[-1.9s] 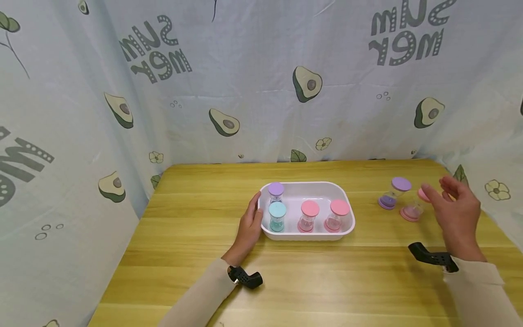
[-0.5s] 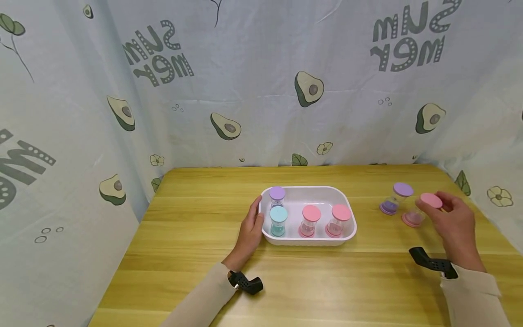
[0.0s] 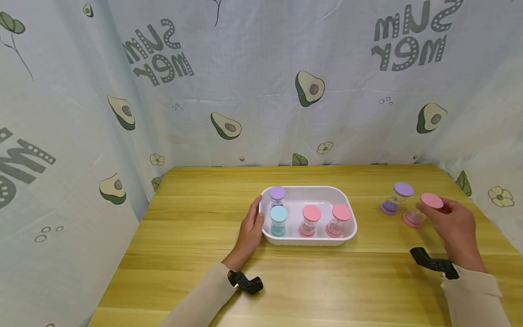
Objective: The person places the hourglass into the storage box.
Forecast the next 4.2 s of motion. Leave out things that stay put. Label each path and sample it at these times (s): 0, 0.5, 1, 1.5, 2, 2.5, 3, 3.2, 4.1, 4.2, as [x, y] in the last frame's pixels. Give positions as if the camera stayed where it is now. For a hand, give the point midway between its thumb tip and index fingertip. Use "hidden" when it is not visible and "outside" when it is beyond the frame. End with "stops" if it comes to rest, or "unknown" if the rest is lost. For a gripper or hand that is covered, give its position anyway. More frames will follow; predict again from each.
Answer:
pink hourglass: [422, 210] [426, 208] [429, 205] [426, 202] [419, 198] [406, 193] [393, 189] [387, 187] [367, 179] [366, 179]
right hand: [442, 203] [446, 200] [444, 198] [445, 192] [440, 191] [425, 185] [412, 180] [405, 177] [385, 168] [384, 168]

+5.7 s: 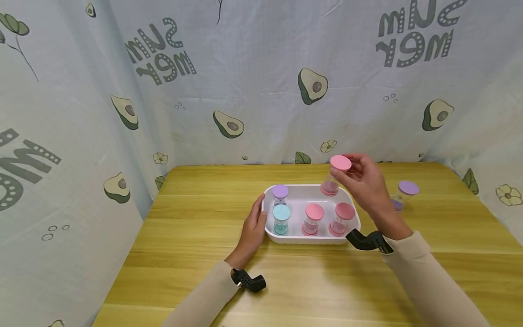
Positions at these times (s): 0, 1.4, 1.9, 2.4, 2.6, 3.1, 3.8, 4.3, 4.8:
pink hourglass: [335, 176] [316, 184] [315, 186] [313, 187] [312, 188] [311, 191] [309, 194] stops
right hand: [349, 165] [326, 175] [324, 176] [322, 178] [321, 179] [320, 183] [318, 185] [317, 188] [316, 190]

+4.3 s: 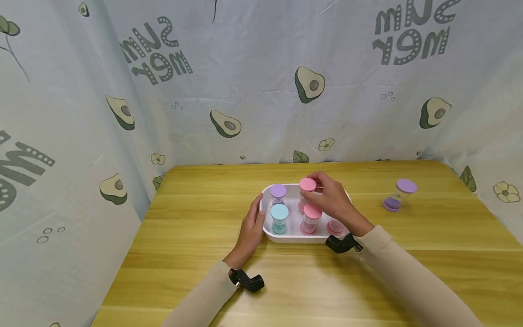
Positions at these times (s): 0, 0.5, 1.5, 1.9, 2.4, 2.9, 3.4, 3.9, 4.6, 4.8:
right hand: [315, 187] [314, 189] [313, 191] [312, 191] [316, 186] [334, 177] [358, 169] [382, 165] [409, 162] [415, 162]

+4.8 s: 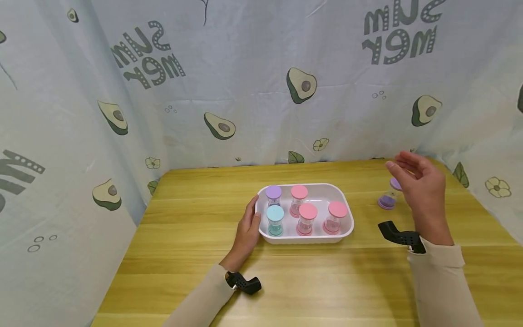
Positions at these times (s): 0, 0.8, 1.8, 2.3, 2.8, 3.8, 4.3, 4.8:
purple hourglass: [392, 193] [392, 193] [392, 193] [394, 193] [394, 193] [392, 188] [388, 185] [381, 184]
right hand: [406, 160] [421, 165] [418, 175] [411, 180] [410, 183] [407, 180] [403, 177] [397, 173]

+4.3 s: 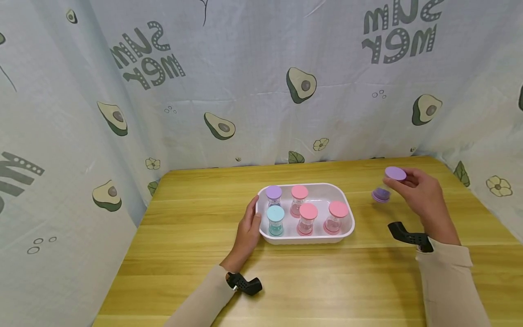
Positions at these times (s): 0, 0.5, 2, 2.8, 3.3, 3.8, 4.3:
purple hourglass: [388, 184] [381, 183] [361, 179] [349, 181] [342, 182] [337, 184] [331, 186]
right hand: [403, 176] [398, 173] [376, 169] [363, 171] [357, 172] [350, 174] [341, 177]

